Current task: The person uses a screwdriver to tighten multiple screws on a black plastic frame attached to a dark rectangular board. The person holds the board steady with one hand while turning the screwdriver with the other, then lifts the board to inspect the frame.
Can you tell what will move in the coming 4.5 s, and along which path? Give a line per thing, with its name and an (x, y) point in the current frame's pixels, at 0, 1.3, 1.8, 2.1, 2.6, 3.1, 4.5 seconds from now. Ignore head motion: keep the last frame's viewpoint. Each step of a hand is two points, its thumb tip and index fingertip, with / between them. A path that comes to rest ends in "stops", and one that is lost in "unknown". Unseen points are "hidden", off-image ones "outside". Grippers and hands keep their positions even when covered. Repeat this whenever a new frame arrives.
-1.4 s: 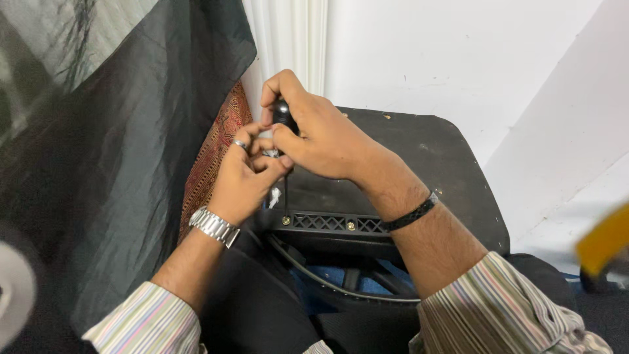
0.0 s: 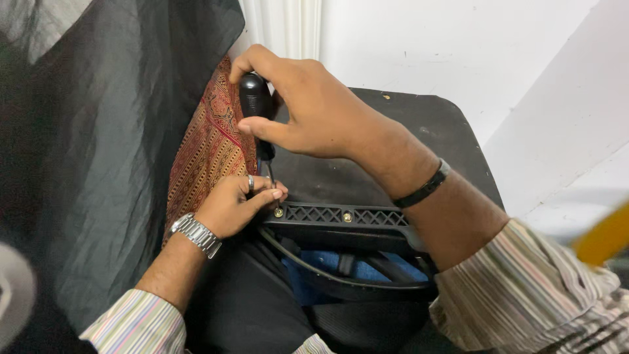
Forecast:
black-handled screwdriver: (260, 133) (282, 145) (274, 146) (267, 145) (271, 140) (276, 130) (273, 133)
left hand: (276, 195)/(278, 200) (267, 183)/(261, 190) (273, 203)/(258, 182) (272, 206)/(256, 181) (274, 213)/(256, 174) (269, 210)/(258, 177) (267, 208)/(256, 179)
right hand: (235, 128)/(234, 77) (260, 142)/(275, 91) (265, 147)/(261, 104) (254, 148)/(244, 88) (258, 147)/(250, 95) (264, 129)/(259, 77) (260, 128)/(251, 77)

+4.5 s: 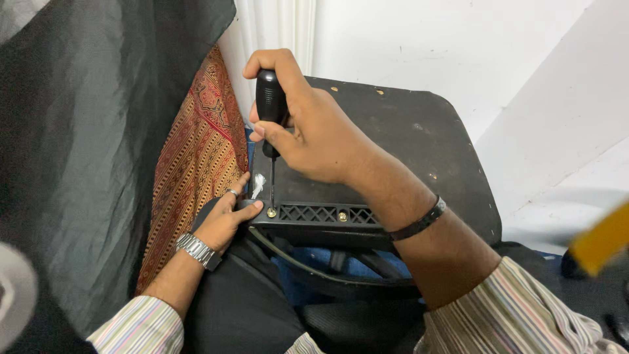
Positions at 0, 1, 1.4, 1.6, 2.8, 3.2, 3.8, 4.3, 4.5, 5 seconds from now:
black-handled screwdriver: (270, 130) (427, 166) (390, 208) (392, 201) (480, 203) (539, 311) (448, 310) (493, 332) (474, 317) (485, 225)
dark chair seat board with black plastic armrest frame: (375, 162) (365, 141) (397, 142) (392, 140) (414, 176) (399, 182) (393, 183) (418, 187) (422, 181) (399, 162)
left hand: (261, 205)/(250, 175) (257, 162)/(232, 158) (279, 142)/(235, 155) (344, 173)/(274, 183) (337, 177)/(310, 133) (312, 166)/(294, 126) (309, 155)/(268, 151) (339, 147)/(297, 129) (327, 145)/(293, 126) (294, 158)/(293, 170)
right hand: (257, 124)/(250, 71) (410, 172)/(419, 165) (379, 220)/(394, 191) (384, 214)/(393, 197) (464, 210)/(495, 197) (442, 226)/(474, 229) (377, 266)/(414, 251) (409, 267)/(430, 286) (400, 262)/(423, 278) (463, 224)/(482, 244)

